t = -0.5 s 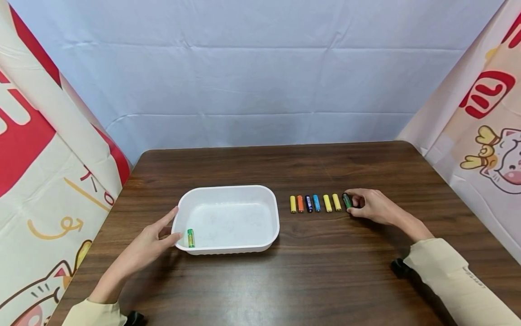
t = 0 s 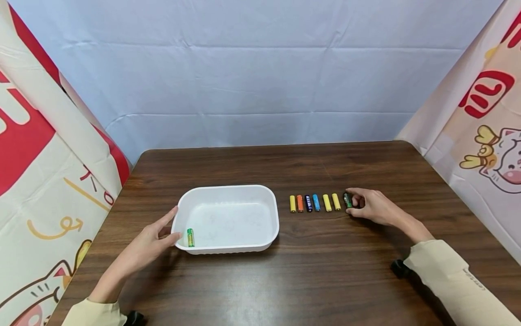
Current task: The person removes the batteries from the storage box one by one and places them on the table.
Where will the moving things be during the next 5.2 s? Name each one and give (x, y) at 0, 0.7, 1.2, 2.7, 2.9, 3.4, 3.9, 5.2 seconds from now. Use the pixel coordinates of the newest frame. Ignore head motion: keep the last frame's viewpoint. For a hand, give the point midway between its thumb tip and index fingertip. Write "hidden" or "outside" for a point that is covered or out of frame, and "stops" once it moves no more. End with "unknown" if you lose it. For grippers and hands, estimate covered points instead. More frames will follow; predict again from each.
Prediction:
green and yellow battery: (190, 237) (190, 237) (190, 237) (190, 236) (190, 236) (191, 237) (190, 234) (236, 195)
right hand: (351, 201) (322, 185) (256, 198) (197, 237) (198, 240) (201, 241) (200, 242) (242, 199)

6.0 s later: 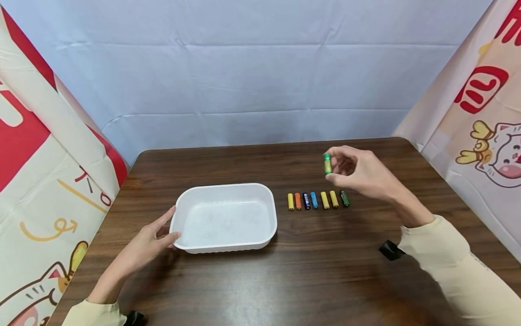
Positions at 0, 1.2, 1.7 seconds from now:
green and yellow battery: (327, 164) (356, 190) (355, 199)
right hand: (331, 171) (361, 192) (358, 198)

